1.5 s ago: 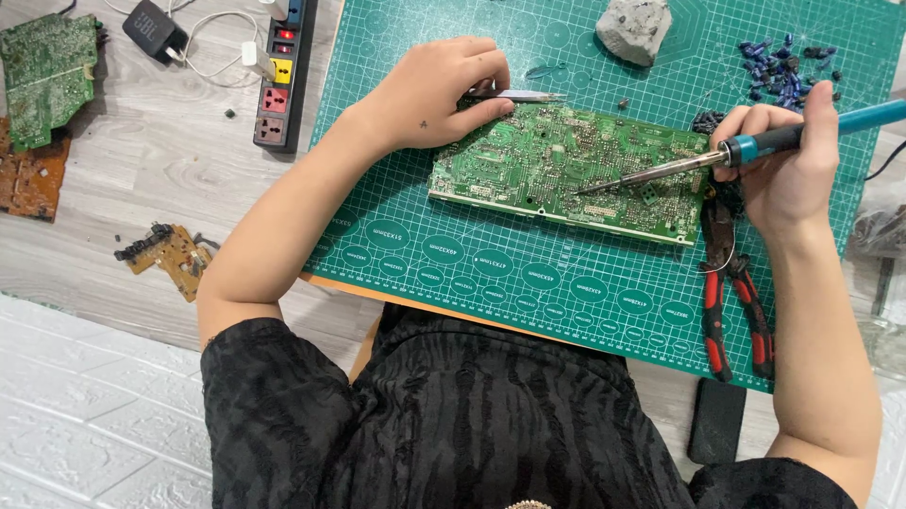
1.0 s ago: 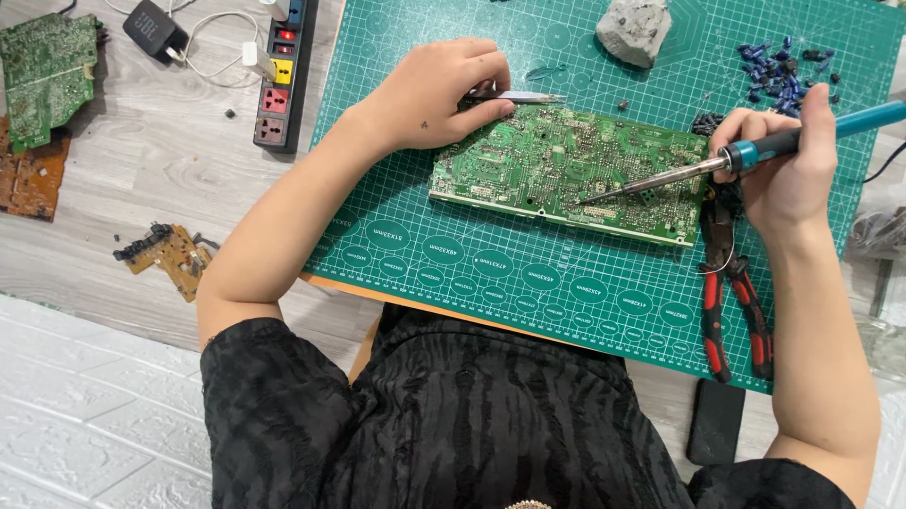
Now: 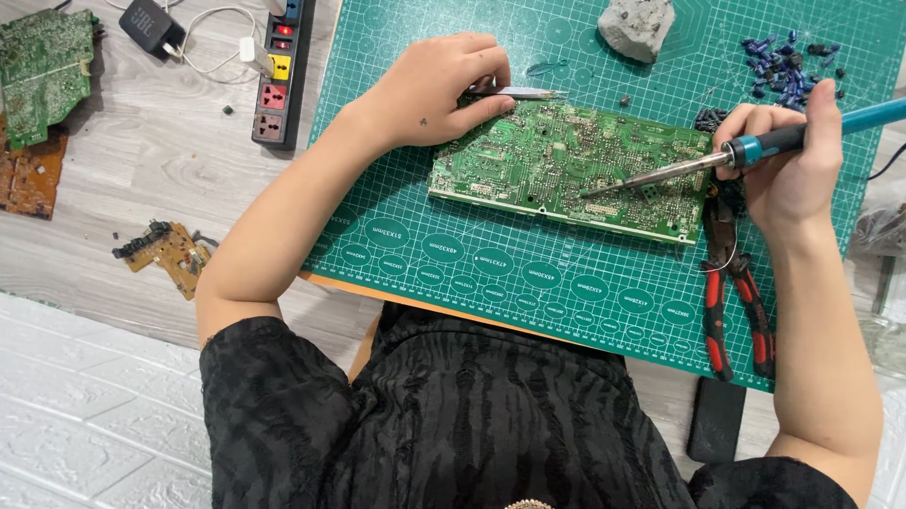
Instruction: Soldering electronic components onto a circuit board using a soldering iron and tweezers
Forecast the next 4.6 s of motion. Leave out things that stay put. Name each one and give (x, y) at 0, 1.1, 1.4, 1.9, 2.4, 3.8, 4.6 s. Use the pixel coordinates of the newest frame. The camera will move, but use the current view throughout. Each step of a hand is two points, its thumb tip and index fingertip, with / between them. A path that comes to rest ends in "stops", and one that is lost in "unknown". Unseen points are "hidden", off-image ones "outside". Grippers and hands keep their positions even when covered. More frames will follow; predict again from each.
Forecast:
teal and black soldering iron: (745, 150) (746, 151) (748, 148) (749, 157) (746, 146) (724, 199) (742, 189)
metal tweezers: (517, 91) (517, 91) (517, 90) (517, 90) (515, 90) (506, 148) (507, 132)
left hand: (507, 98)/(491, 89) (507, 98)/(492, 88) (509, 98)/(492, 89) (509, 99)/(492, 88) (507, 100)/(491, 89) (495, 155)/(485, 147) (498, 138)/(487, 133)
right hand: (836, 89)/(758, 162) (832, 92)/(751, 166) (833, 89)/(756, 156) (824, 89)/(766, 167) (831, 86)/(762, 163) (730, 159)/(702, 199) (748, 149)/(716, 187)

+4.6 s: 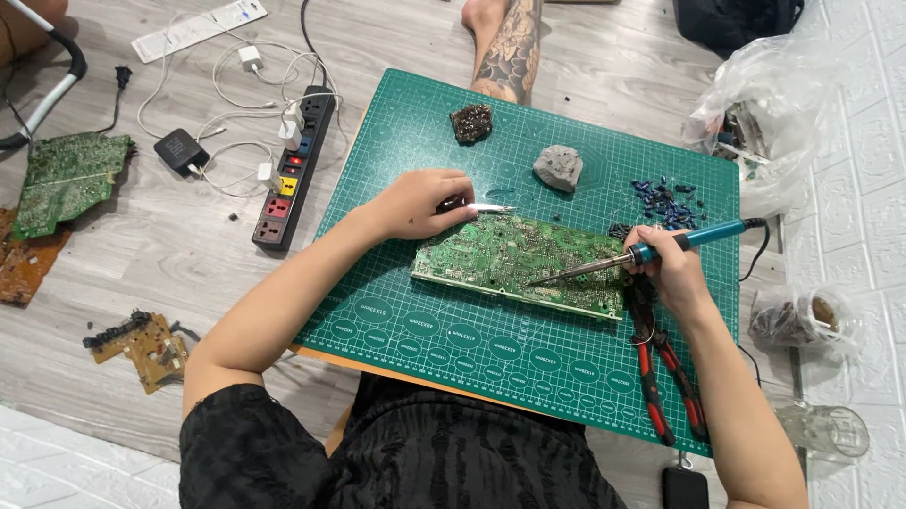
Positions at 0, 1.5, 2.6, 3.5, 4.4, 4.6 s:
teal and black soldering iron: (641, 253) (648, 235) (651, 232) (652, 227) stops
metal tweezers: (478, 206) (485, 193) (486, 191) (486, 195) (488, 185) (488, 185)
left hand: (472, 210)/(463, 207) (478, 198)/(469, 194) (479, 194)/(469, 189) (485, 187)/(479, 187) stops
right hand: (640, 226)/(625, 254) (652, 211)/(630, 237) (655, 208)/(632, 236) (657, 203)/(641, 238) (658, 201)/(635, 230) (660, 197)/(642, 232)

